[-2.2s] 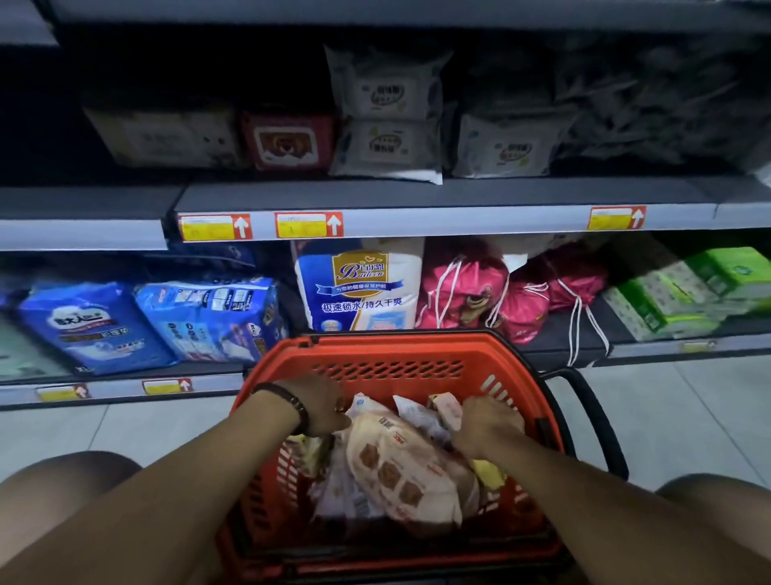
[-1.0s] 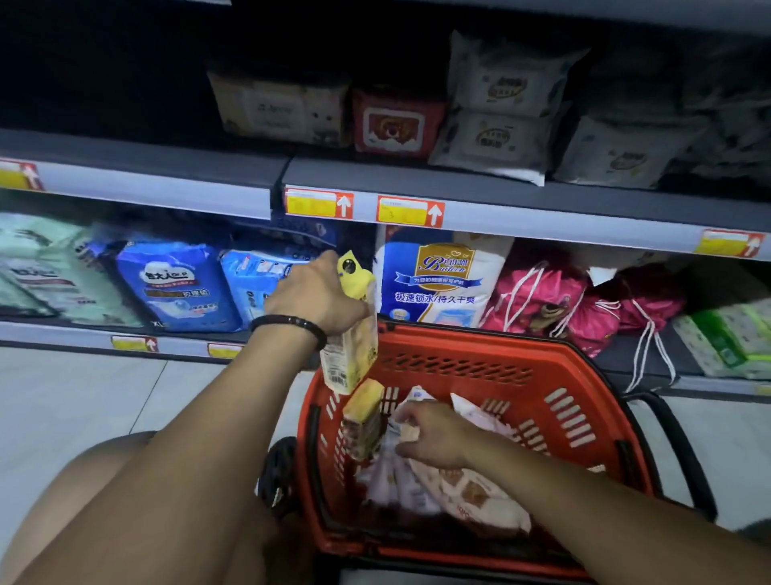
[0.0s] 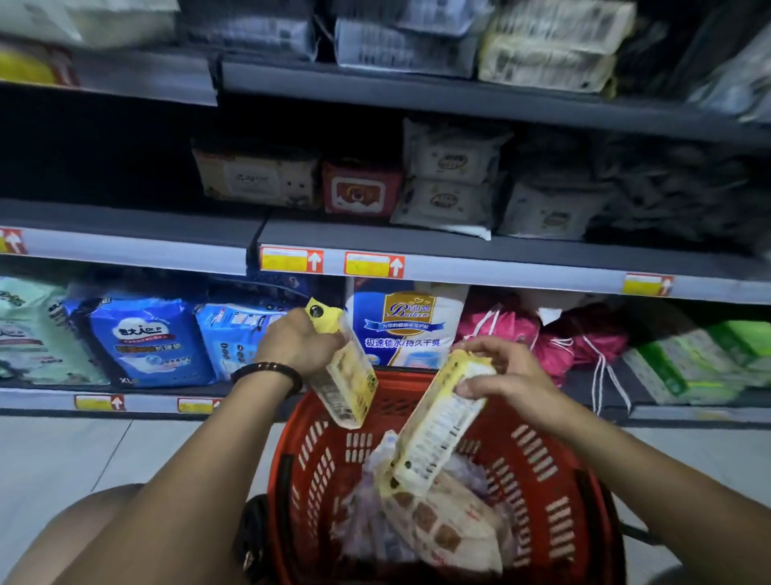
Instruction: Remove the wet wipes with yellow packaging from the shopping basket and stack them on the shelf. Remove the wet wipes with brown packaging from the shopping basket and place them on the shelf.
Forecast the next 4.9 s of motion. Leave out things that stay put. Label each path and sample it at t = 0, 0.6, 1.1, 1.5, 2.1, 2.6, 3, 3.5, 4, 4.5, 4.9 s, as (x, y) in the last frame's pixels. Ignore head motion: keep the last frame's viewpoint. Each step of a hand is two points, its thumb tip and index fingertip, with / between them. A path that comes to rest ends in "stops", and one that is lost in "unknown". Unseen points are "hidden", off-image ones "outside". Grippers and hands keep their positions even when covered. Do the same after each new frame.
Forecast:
yellow wet wipes pack: (342, 372) (449, 341) (482, 279) (576, 99) (551, 10) (560, 2) outside outside stops
yellow wet wipes pack: (438, 420) (492, 300) (544, 222) outside outside stops
brown wet wipes pack: (443, 525) (443, 525) (443, 525) (443, 525) (443, 525) (443, 525) (443, 525) (443, 525) (443, 525) (434, 496) (431, 460)
left hand: (348, 331)/(325, 338) (422, 295)/(416, 286) (494, 282)/(474, 221) (644, 34)/outside outside (558, 5)/outside (559, 56)/outside (584, 72)/(576, 45) (419, 426)/(402, 422) (419, 434)/(400, 425) (409, 399)/(383, 407)
right hand: (459, 396)/(455, 357) (520, 320)/(542, 307) (584, 254)/(605, 238) outside outside outside outside (627, 59)/(640, 30) (472, 467)/(482, 451) (436, 554)/(460, 477) (441, 511)/(449, 446)

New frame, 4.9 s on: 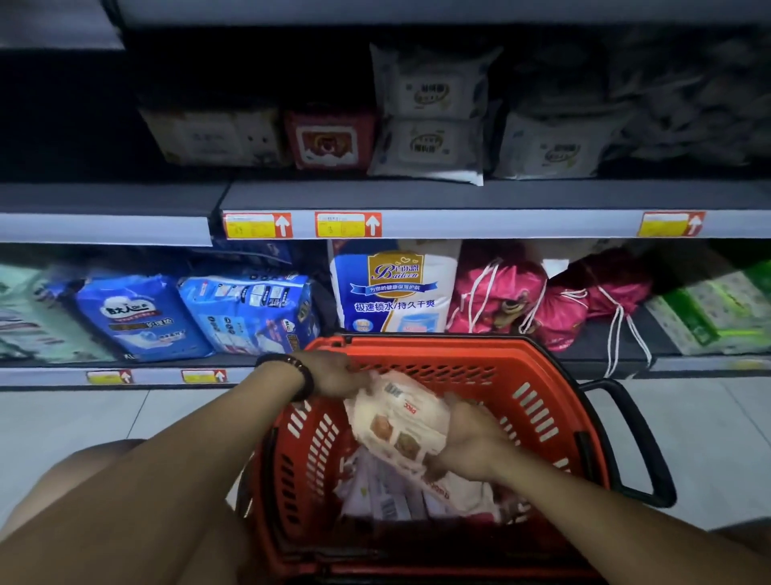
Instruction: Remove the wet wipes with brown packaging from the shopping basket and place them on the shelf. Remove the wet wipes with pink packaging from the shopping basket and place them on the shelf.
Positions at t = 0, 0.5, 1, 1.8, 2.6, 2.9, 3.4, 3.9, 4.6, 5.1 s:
brown wet wipes pack: (407, 432) (384, 308) (260, 200) (177, 165) stops
pink wet wipes pack: hidden (482, 492) (482, 492) (482, 492) (482, 492) (477, 487) (450, 412) (449, 331) (413, 218) (304, 133)
left hand: (383, 371)/(361, 379) (343, 285)/(355, 298) (176, 199)/(169, 198) (148, 186)/(51, 146) (417, 426)/(404, 397) (450, 425)/(444, 397) (415, 420)/(428, 369) (426, 301)/(431, 312) (395, 204)/(385, 190) (283, 166)/(248, 133)
right hand: (421, 481)/(435, 413) (414, 354)/(470, 245) (327, 231)/(340, 184) (222, 183)/(239, 139) (488, 485)/(495, 458) (501, 510)/(466, 444) (457, 416)/(443, 379) (462, 294)/(453, 309) (430, 250)/(434, 234) (326, 173)/(362, 120)

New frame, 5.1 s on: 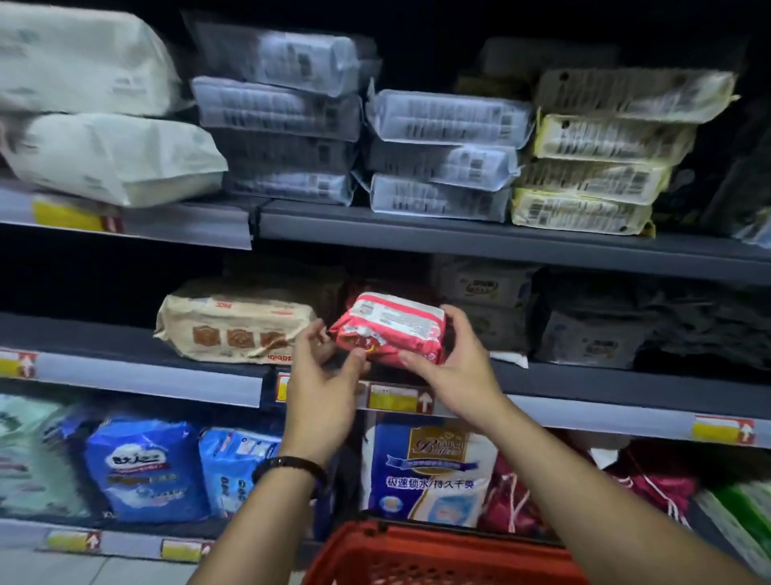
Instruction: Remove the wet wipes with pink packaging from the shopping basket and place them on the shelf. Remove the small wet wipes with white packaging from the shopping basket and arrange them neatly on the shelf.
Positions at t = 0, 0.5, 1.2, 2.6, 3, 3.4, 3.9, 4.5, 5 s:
pink wet wipes pack: (390, 329) (381, 343) stops
small white wet wipes pack: hidden hidden outside (558, 564) (583, 506) (550, 469) (564, 473) (583, 459) (557, 412)
small white wet wipes pack: outside outside outside (451, 553) (471, 517) (479, 498) (513, 475) (477, 452) (402, 395)
left hand: (361, 350)/(332, 318) (377, 383)/(338, 329) outside (459, 517)/(463, 508) (473, 465)/(467, 451) (508, 468)/(485, 442) (498, 446)/(518, 436) (471, 442)/(480, 434) (409, 387)/(389, 383)
right hand: (397, 358)/(431, 312) (397, 362)/(410, 318) outside (553, 503)/(535, 510) (587, 457)/(570, 457) (531, 478)/(576, 487) (543, 489)/(568, 467) (558, 470)/(601, 461) (530, 421)/(595, 409)

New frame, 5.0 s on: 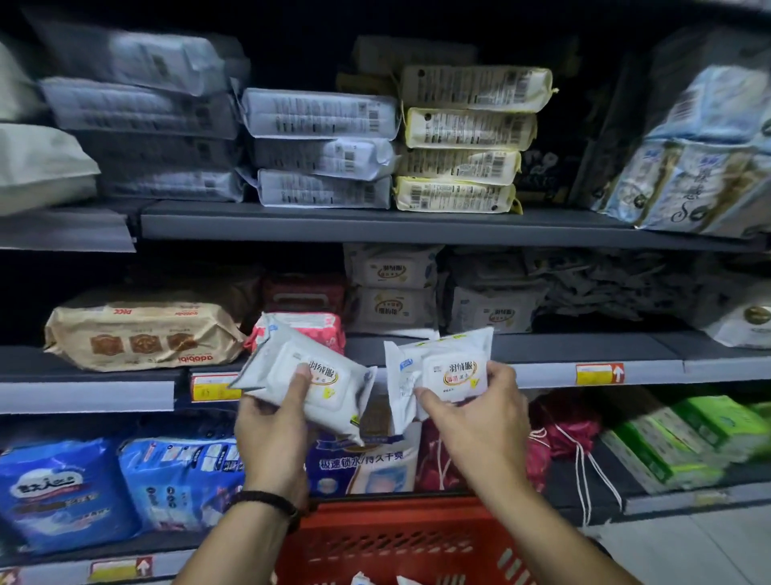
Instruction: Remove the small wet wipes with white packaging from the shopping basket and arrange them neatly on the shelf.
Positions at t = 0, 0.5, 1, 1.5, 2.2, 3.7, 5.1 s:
small white wet wipes pack: (440, 374) (386, 321) (403, 302) stops
small white wet wipes pack: (306, 378) (278, 375) (345, 363) (409, 319) (405, 331) stops
small white wet wipes pack: outside outside outside outside outside (444, 564) (437, 420)
small white wet wipes pack: outside outside outside outside outside (372, 579) (431, 492)
left hand: (311, 369)/(295, 369) (286, 366)/(271, 362) (338, 367)/(332, 353) (391, 345)/(365, 306) (401, 414)/(392, 371) (379, 567)/(363, 564) (409, 418)/(421, 430)
right hand: (419, 386)/(481, 369) (365, 324)/(424, 323) (414, 343)/(420, 348) (439, 322)/(442, 309) (449, 365)/(453, 355) (462, 578)/(442, 546) (426, 439)/(431, 410)

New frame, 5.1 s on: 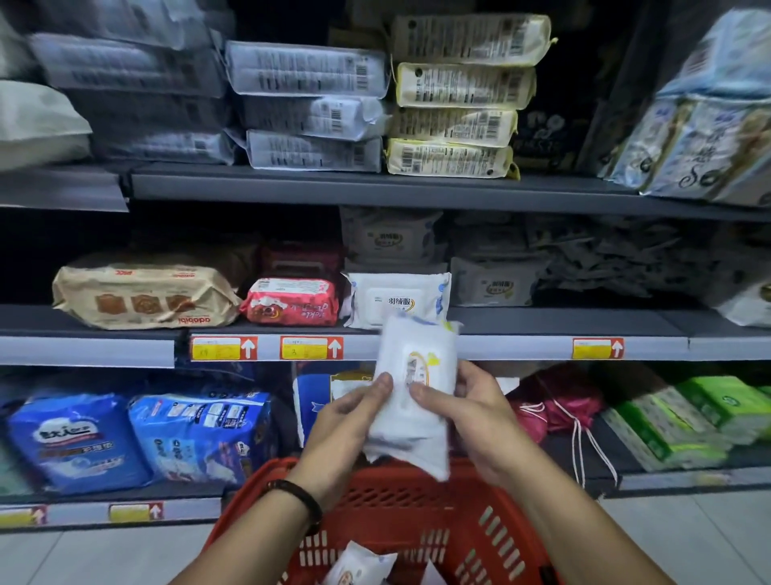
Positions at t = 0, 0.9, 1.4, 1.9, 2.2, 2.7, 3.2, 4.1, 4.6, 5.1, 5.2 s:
small white wet wipes pack: (416, 380) (469, 351) (513, 296) (530, 288) hidden hidden hidden hidden hidden hidden hidden
small white wet wipes pack: (407, 449) (382, 391) (427, 368) (474, 332) (518, 299) (501, 301) (503, 300) (497, 306) (504, 305) (513, 299) (513, 299)
left hand: (389, 378)/(405, 392) (381, 352)/(401, 361) (422, 369)/(437, 349) (469, 331)/(482, 288) (517, 308)/(525, 236) (501, 301)/(511, 266) (499, 303)/(508, 269) (514, 292)/(515, 272) (486, 317)/(502, 291) (379, 512)/(367, 495) (353, 545)/(343, 531)
right hand: (406, 399)/(416, 374) (446, 365)/(502, 321) (476, 304)/(533, 292) (528, 286)/(534, 293) (550, 293)/(553, 282) (538, 293)/(543, 286) (540, 292)/(544, 288) (547, 289)/(546, 303) (553, 314)/(565, 296) (417, 438)/(434, 449) (393, 504)/(409, 508)

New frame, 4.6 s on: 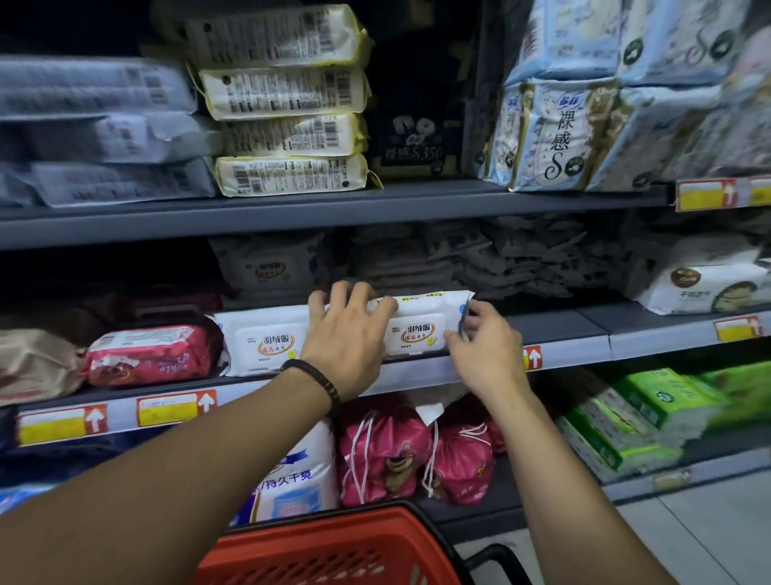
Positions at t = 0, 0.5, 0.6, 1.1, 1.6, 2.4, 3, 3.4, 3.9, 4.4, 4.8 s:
small white wet wipes pack: hidden outside outside outside outside outside outside (182, 577) (210, 565) (188, 568) (204, 542)
small white wet wipes pack: hidden outside outside outside outside outside outside (291, 576) (280, 486) (239, 477) (263, 449)
left hand: (373, 345)/(387, 313) outside outside outside outside outside outside (222, 542)/(212, 515) (242, 547)/(264, 486) (240, 467)/(243, 438) (249, 440)/(244, 410)
right hand: (448, 333)/(463, 310) (302, 505)/(322, 516) outside outside outside outside outside (299, 577)/(284, 570) (309, 494)/(294, 485) (288, 495)/(265, 422) (245, 481)/(310, 416)

